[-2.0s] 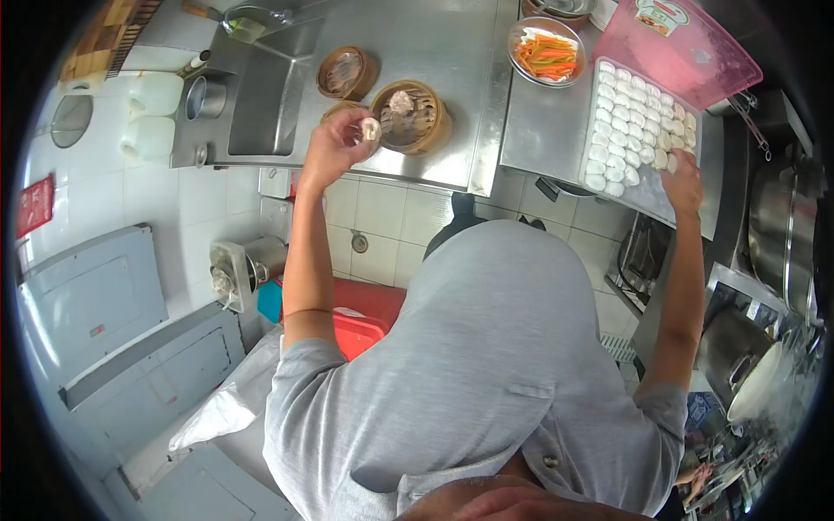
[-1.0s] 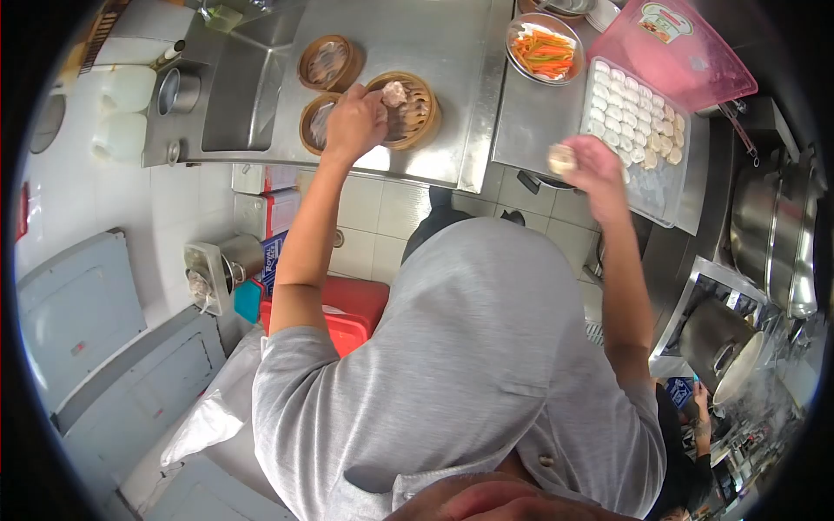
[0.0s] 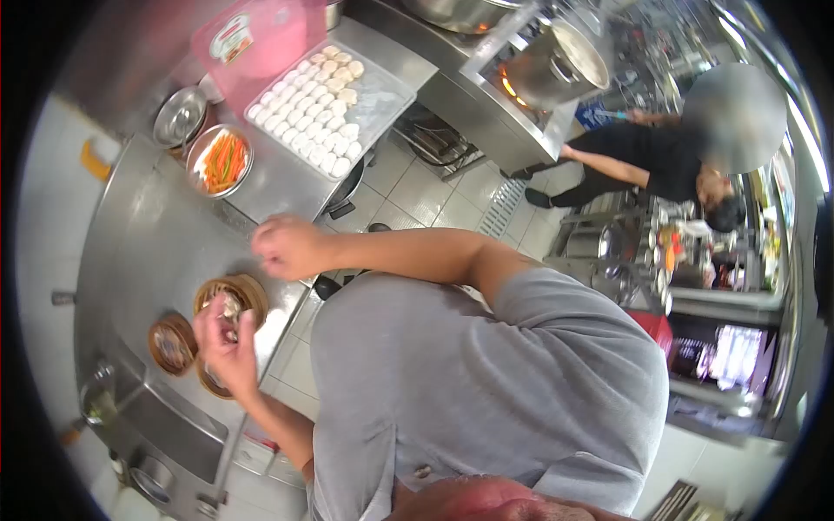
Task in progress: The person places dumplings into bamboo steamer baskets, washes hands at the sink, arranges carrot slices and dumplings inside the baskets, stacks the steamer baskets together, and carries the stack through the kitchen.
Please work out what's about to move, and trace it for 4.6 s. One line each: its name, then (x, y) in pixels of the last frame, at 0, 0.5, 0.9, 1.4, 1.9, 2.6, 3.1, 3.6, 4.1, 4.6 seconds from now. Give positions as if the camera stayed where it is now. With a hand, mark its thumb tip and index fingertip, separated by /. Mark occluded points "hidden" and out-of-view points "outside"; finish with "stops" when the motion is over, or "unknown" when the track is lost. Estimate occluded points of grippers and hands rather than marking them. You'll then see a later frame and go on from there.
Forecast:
pale yellow dumpling: hidden hidden hidden hidden hidden hidden hidden (348, 98) (331, 146) (241, 305)
left hand: (247, 317)/(222, 297) (316, 269)/(303, 240) (430, 257)/(421, 238) (504, 252)/(499, 235) (475, 270)/(468, 252) (377, 243)/(354, 222) (362, 185)/(342, 169) (255, 328)/(233, 327) (328, 169)/(312, 154) (249, 302)/(231, 305)
right hand: (271, 273)/(266, 259) (489, 272)/(494, 274) (534, 244)/(537, 250) (557, 260)/(559, 265) (548, 269)/(551, 271) (471, 209)/(471, 197) (364, 103)/(343, 91) (360, 100)/(347, 93) (342, 151)/(334, 126) (342, 122)/(333, 106)

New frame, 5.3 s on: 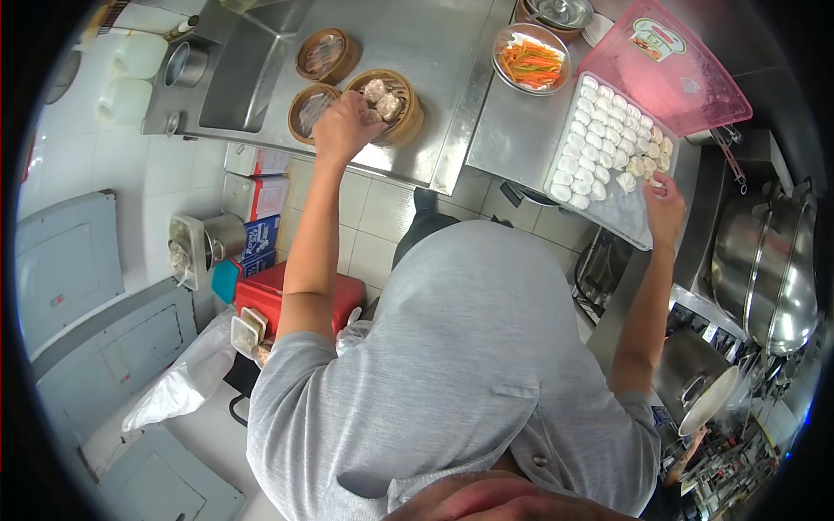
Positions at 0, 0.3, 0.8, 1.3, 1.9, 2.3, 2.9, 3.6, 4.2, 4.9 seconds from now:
tall light bamboo steamer basket: (387, 107) (387, 107) (423, 26) (432, 17) stops
shallow bamboo steamer basket: (327, 56) (327, 56) (327, 56) (347, 59) (405, 98) stops
pale yellow dumpling: (371, 117) hidden hidden hidden (429, 16) stops
pale yellow dumpling: hidden hidden hidden hidden (645, 200) (593, 170) (446, 108) (390, 80) hidden hidden
pale yellow dumpling: hidden hidden hidden hidden (643, 216) (609, 191) (481, 107) (410, 88) hidden hidden
left hand: (381, 122)/(358, 98) (344, 137)/(349, 140) (408, 54)/(413, 50) (345, 81)/(355, 67) (559, 161)/(568, 136) (597, 186)/(604, 168) (437, 106)/(454, 92) (380, 87)/(381, 70) (391, 89)/(396, 71) (453, 120)/(456, 93)
right hand: (645, 183)/(657, 175) (650, 203)/(663, 194) (656, 185)/(663, 167) (647, 185)/(659, 176) (644, 220)/(648, 213) (605, 204)/(612, 181) (491, 110)/(476, 101) (405, 93)/(407, 73) (410, 89)/(402, 70) (667, 178)/(676, 159)

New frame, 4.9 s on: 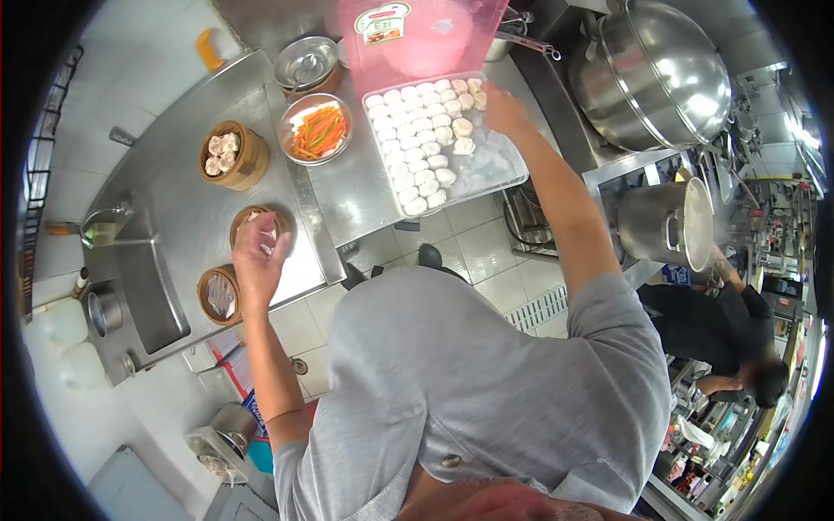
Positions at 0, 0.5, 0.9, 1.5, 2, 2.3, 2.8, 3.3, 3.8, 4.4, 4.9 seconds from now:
shallow bamboo steamer basket: (259, 231) (259, 231) (259, 231) (259, 231) (259, 231) (259, 231) (259, 231) (259, 231) (259, 231) (256, 236) (194, 162)
pale yellow dumpling: hidden (245, 232) (245, 232) (245, 232) (245, 232) (245, 232) (245, 232) (245, 232) (245, 232) (242, 233) (175, 162)
pale yellow dumpling: hidden (257, 221) (257, 221) (257, 221) (257, 221) (257, 221) (257, 221) (257, 221) (257, 221) (255, 221) (186, 142)
pale yellow dumpling: (481, 100) (483, 104) (484, 108) (395, 205) (249, 251) (251, 247) (251, 249) (246, 253) (246, 253) (247, 253) (185, 179)
pale yellow dumpling: (463, 128) (463, 128) (463, 128) (463, 128) (463, 128) (460, 128) (466, 125) (252, 240) (252, 247) (263, 244) (195, 159)
left hand: (285, 238)/(272, 218) (320, 234)/(305, 212) (317, 226)/(306, 206) (394, 210)/(399, 196) (255, 257)/(238, 248) (259, 253)/(243, 250) (256, 252)/(238, 247) (218, 287)/(205, 280) (217, 260)/(212, 255) (231, 241)/(224, 245) (166, 173)/(169, 190)
right hand: (491, 111)/(486, 90) (487, 105)/(474, 92) (491, 107)/(485, 98) (396, 224)/(397, 195) (464, 144)/(474, 130) (455, 138)/(463, 129) (457, 133)/(465, 119) (257, 251)/(258, 235) (257, 259)/(261, 240) (447, 152)/(458, 138) (474, 117)/(476, 100)

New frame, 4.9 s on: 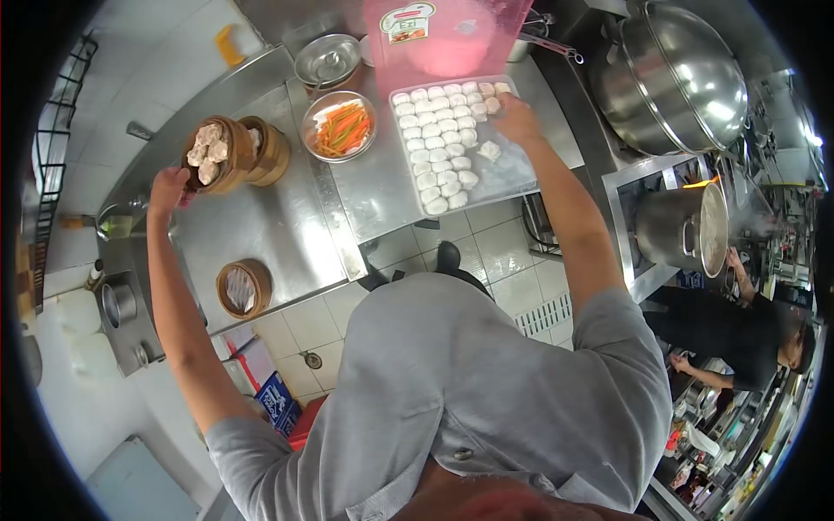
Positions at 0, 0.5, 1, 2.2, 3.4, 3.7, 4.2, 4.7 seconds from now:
shallow bamboo steamer basket: (216, 155) (235, 139) stops
pale yellow dumpling: (197, 155) (216, 139) hidden (218, 141) (218, 141) (218, 141) hidden hidden
pale yellow dumpling: (208, 135) (226, 120) hidden (228, 124) (228, 124) (228, 124) hidden hidden
pale yellow dumpling: (207, 172) (228, 148) hidden (228, 151) (228, 151) (228, 151) hidden hidden
pale yellow dumpling: (218, 152) (239, 130) hidden (239, 133) (239, 133) (239, 133) hidden hidden
pale yellow dumpling: (493, 104) (494, 109) (497, 127) (471, 165) (272, 246) (271, 245) (279, 241) hidden
left hand: (187, 166)/(190, 183) (210, 150)/(213, 162) (194, 270)/(192, 274) (436, 178)/(446, 176) (279, 252)/(269, 237) (279, 250)/(268, 236) (280, 245)/(272, 235) (284, 247)/(277, 235)
right hand: (498, 117)/(500, 101) (493, 116)/(498, 99) (490, 134)/(499, 121) (462, 179)/(475, 161) (491, 96)/(503, 88) (496, 97)/(506, 87) (496, 101)/(505, 84) (502, 103)/(502, 93)

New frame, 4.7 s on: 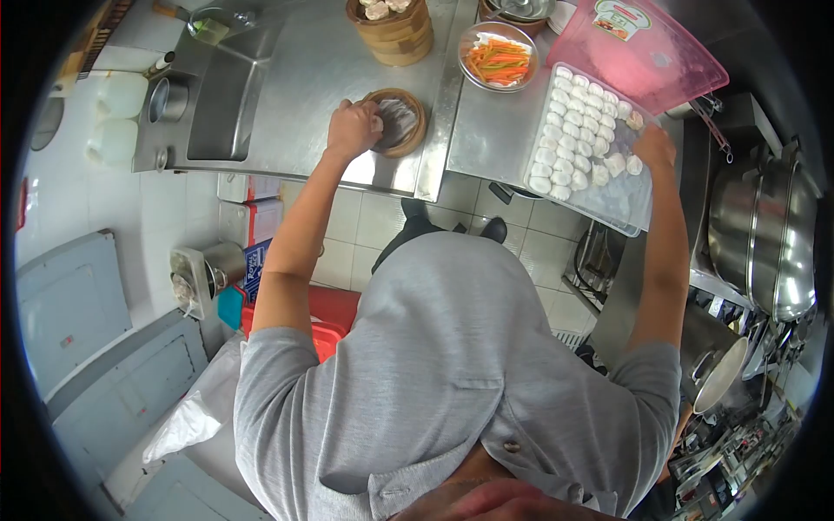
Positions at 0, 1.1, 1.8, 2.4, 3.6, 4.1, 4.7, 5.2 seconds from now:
pale yellow dumpling: hidden (635, 171) (529, 143) (381, 105) stops
pale yellow dumpling: (635, 120) (635, 120) (635, 120) (635, 120) (636, 118) (641, 135) (398, 128) (374, 134)
left hand: (375, 129)/(374, 114) (380, 109)/(382, 105) (278, 191)/(261, 177) (273, 160)/(257, 143) (314, 169)/(306, 158) (325, 160)/(321, 150) (349, 114)/(350, 116) (364, 102)/(363, 105)
right hand: (644, 141)/(648, 133) (647, 168)/(646, 159) (532, 149)/(532, 128) (382, 111)/(374, 96) (629, 124)/(642, 114) (652, 132)/(645, 124) (394, 140)/(397, 121) (377, 142)/(379, 134)

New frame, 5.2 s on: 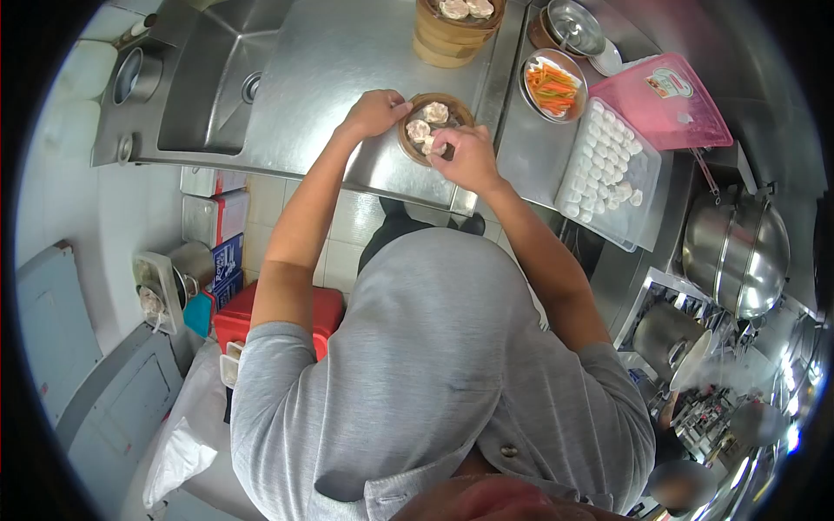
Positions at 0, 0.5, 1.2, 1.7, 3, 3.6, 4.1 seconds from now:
shallow bamboo steamer basket: (435, 129) (427, 122) outside outside outside stops
pale yellow dumpling: (418, 130) (407, 123) outside outside hidden hidden hidden
pale yellow dumpling: (435, 113) (424, 105) outside outside hidden hidden hidden
pale yellow dumpling: (431, 146) (426, 138) outside outside hidden hidden hidden
left hand: (410, 104)/(401, 105) (398, 107)/(391, 105) outside outside (257, 81)/(244, 52) (188, 77)/(197, 76) (224, 29)/(241, 34)
right hand: (435, 156)/(440, 148) (474, 165)/(483, 155) (491, 178)/(501, 166) (458, 107)/(486, 86) (330, 133)/(352, 86) outside outside

